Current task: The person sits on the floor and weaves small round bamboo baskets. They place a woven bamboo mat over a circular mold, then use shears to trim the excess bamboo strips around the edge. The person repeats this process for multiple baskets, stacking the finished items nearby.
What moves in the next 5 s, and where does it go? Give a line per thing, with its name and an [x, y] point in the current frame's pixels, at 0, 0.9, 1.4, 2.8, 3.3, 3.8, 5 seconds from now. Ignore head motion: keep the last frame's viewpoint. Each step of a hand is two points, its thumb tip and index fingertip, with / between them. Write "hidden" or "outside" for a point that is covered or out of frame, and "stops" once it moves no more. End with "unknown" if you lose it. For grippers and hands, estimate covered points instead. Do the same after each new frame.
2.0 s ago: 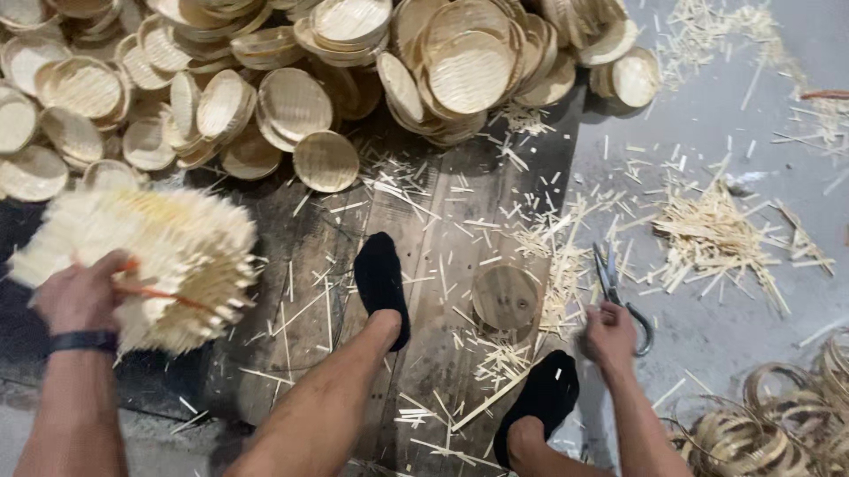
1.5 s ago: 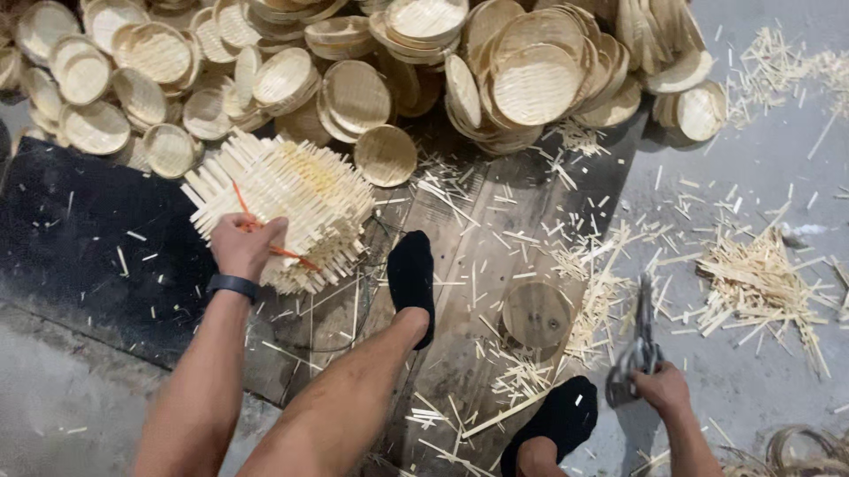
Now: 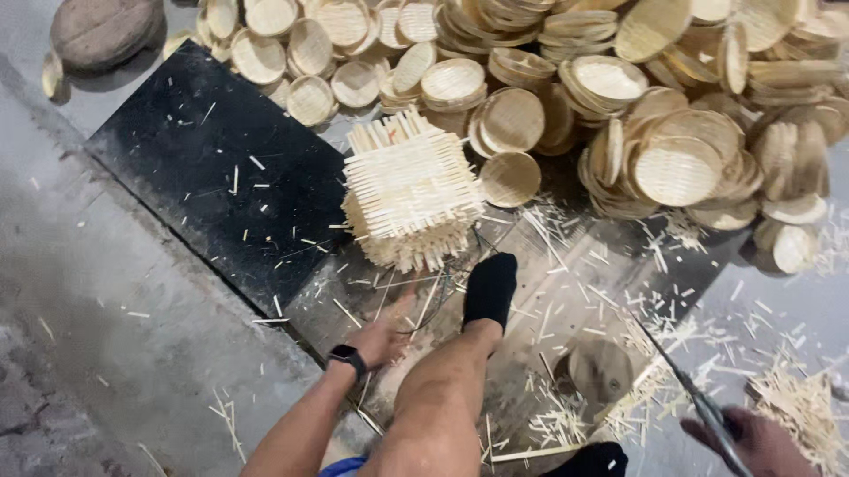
orange tie string: [402, 294] [398, 275] stops
metal shears: [703, 404] outside stops
woven bamboo mat: [414, 172] [396, 123] [404, 139] [454, 100] [604, 375] [568, 361] [634, 387]
left hand: [400, 336]/[397, 329] [358, 123]/[350, 123] [354, 133]/[352, 131] [464, 100]/[461, 94] [580, 435]/[599, 429] [531, 338]/[530, 327] [588, 317]/[583, 303]
right hand: [686, 425]/[714, 435] [623, 409]/[629, 407] [586, 402]/[581, 399] [586, 410]/[580, 410] [605, 402]/[599, 393] [582, 387]/[582, 391] outside

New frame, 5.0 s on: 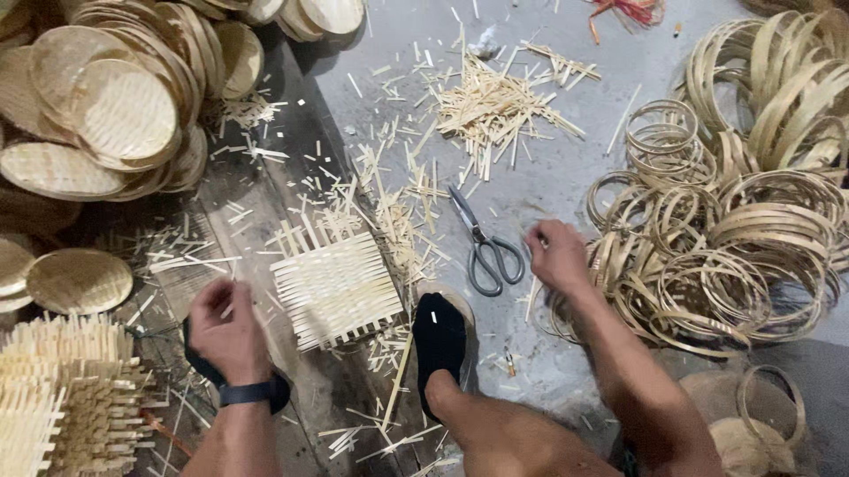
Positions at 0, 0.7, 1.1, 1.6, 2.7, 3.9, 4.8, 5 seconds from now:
thin bamboo ring: hidden [395, 345] [394, 354] [344, 288] [348, 314] [337, 285] [343, 286] [344, 283]
left hand: [251, 284]/[237, 278] [340, 287]/[353, 299] [317, 271]/[338, 317] [270, 272]/[295, 282] [291, 273]/[300, 295] [302, 295]/[294, 286] [312, 291]/[307, 290] [312, 290]/[305, 289]
right hand: [528, 243]/[529, 244] [365, 302]/[360, 288] [356, 327]/[348, 311] [393, 257]/[375, 267] [372, 258]/[370, 286] [364, 268]/[367, 257] stops

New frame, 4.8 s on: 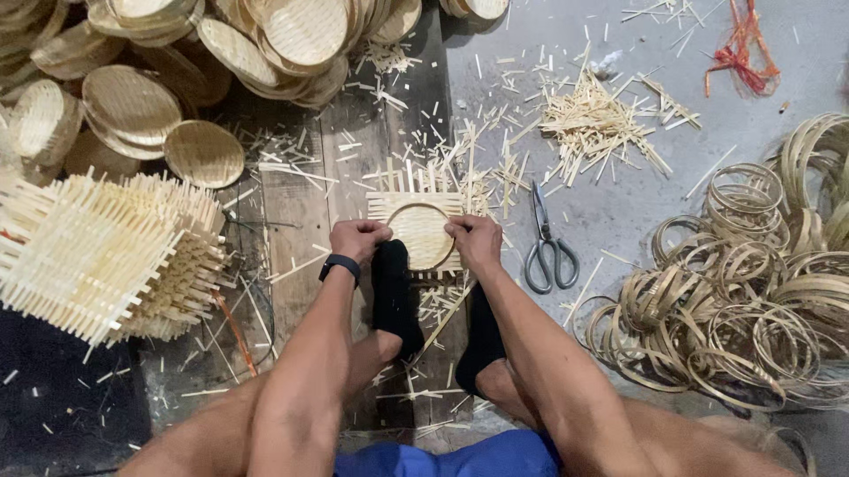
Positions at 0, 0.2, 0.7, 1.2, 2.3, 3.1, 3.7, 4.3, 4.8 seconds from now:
metal shears: [545, 242] [545, 242] [545, 242] [545, 242] [545, 242] [537, 242] [523, 279] [501, 250] [500, 257]
woven bamboo mat: [419, 228] [418, 224] [430, 219] [437, 227] [416, 232] [441, 247] [444, 242] [436, 239] [434, 237]
left hand: [388, 232]/[382, 231] [388, 231]/[382, 229] [415, 206]/[415, 195] [431, 195]/[422, 203] [393, 210]/[393, 213] [416, 262]/[415, 248] [422, 248]/[425, 218] stops
right hand: [449, 227]/[453, 221] [450, 225]/[454, 219] [434, 246]/[431, 263] [432, 253]/[429, 267] [695, 219]/[702, 212] [537, 280]/[552, 261] [504, 293]/[521, 301] [482, 271]/[485, 277] [481, 277]/[497, 293]

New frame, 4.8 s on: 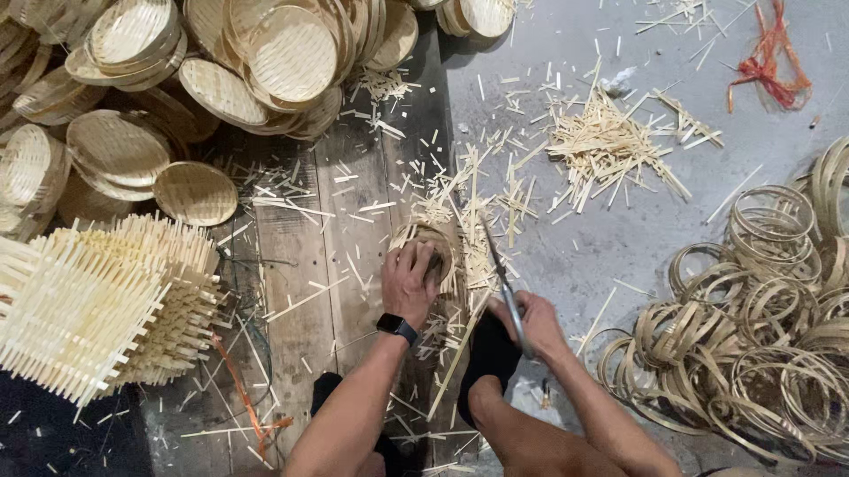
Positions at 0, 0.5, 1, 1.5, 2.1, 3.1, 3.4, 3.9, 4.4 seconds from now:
metal shears: [507, 286] [488, 258] [492, 255] [485, 250] [472, 248] [544, 234] [554, 233] stops
round wooden mold: [424, 257] [426, 263] [419, 263] [415, 259] [427, 269] [421, 268] [430, 278] [430, 278] [433, 287]
woven bamboo mat: [439, 257] [426, 247] [420, 245] [416, 243] [428, 263] [422, 261] [423, 274] [435, 275] [434, 281]
thin bamboo ring: [422, 256] [423, 263] [418, 262] [414, 258] [426, 267] [422, 267] [425, 274] [436, 275] [435, 284]
left hand: [430, 272]/[424, 239] [435, 274]/[424, 243] [437, 270]/[426, 246] [430, 267]/[399, 239] [417, 278]/[427, 247] [429, 281]/[422, 249] [420, 256]/[402, 240] [430, 258]/[423, 244] [449, 301]/[397, 270]
right hand: [489, 302]/[507, 317] [506, 277]/[517, 262] [509, 267]/[522, 254] [501, 263]/[516, 250] [494, 262]/[509, 246] [540, 259]/[562, 253] [490, 265]/[501, 245] [454, 259]/[456, 249] [457, 276]/[460, 263]

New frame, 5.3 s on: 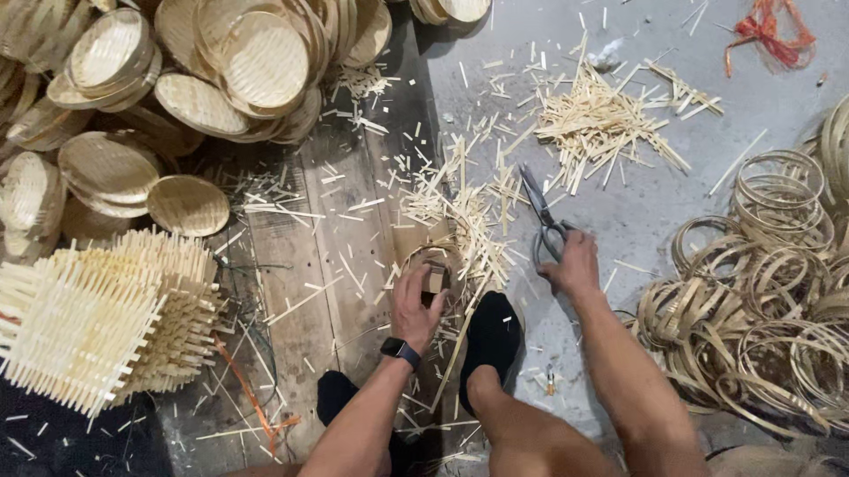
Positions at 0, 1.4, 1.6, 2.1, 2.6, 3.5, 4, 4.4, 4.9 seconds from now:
metal shears: [547, 223] [480, 250] [494, 251] [491, 250] [491, 252] [486, 252] [539, 221] [544, 228] [544, 228]
woven bamboo mat: [432, 270] [431, 263] [432, 263] [430, 266] [430, 271] [431, 279] [428, 281] [433, 286] [432, 288]
left hand: [443, 292]/[423, 264] [440, 278]/[420, 251] [437, 281]/[423, 250] [440, 283]/[431, 251] [440, 288]/[442, 256] [425, 300]/[446, 273] [426, 284]/[428, 255] [414, 269]/[408, 267] [413, 269]/[405, 268]
right hand: [543, 267]/[569, 240] [498, 267]/[517, 247] [519, 261]/[530, 251] [513, 263]/[527, 250] [519, 260]/[528, 250] [509, 266]/[527, 248] [541, 246]/[564, 228] [458, 269]/[459, 268] [459, 270]/[463, 273]

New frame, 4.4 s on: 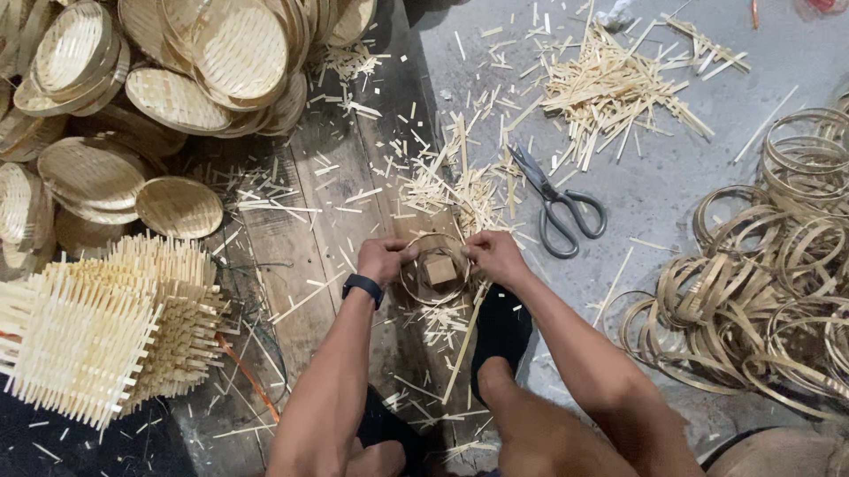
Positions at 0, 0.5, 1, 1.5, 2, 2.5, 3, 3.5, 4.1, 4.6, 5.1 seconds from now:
round wooden mold: [438, 270] [438, 270] [438, 270] [436, 277] [453, 277] [423, 267] [398, 265] [401, 258] hidden hidden hidden
woven bamboo mat: [436, 269] [435, 271] [433, 257] [434, 263] [376, 260] hidden hidden hidden hidden hidden hidden
thin bamboo ring: [435, 269] [435, 273] [433, 257] [434, 263] [376, 260] hidden hidden hidden hidden hidden hidden
woven bamboo mat: [77, 344] [77, 344] [77, 344] [77, 344] [77, 344] [77, 344] [77, 344] outside [413, 260] [417, 258] [406, 254]
left hand: [416, 252]/[410, 249] [415, 252]/[407, 251] [420, 285]/[420, 284] [434, 276]/[425, 254] [366, 220]/[374, 217] [397, 237]/[403, 238] [219, 263]/[150, 222] outside [429, 326]/[433, 310] [391, 273]/[384, 269] [382, 269]/[370, 262]
right hand: [462, 251]/[463, 249] [462, 252]/[467, 255] [458, 269]/[461, 271] [445, 284]/[453, 274] [473, 277]/[465, 277] [467, 261]/[446, 250] [429, 254]/[424, 247] [446, 248]/[447, 246] [461, 249]/[459, 259] [453, 257]/[457, 254] [470, 251]/[481, 241]

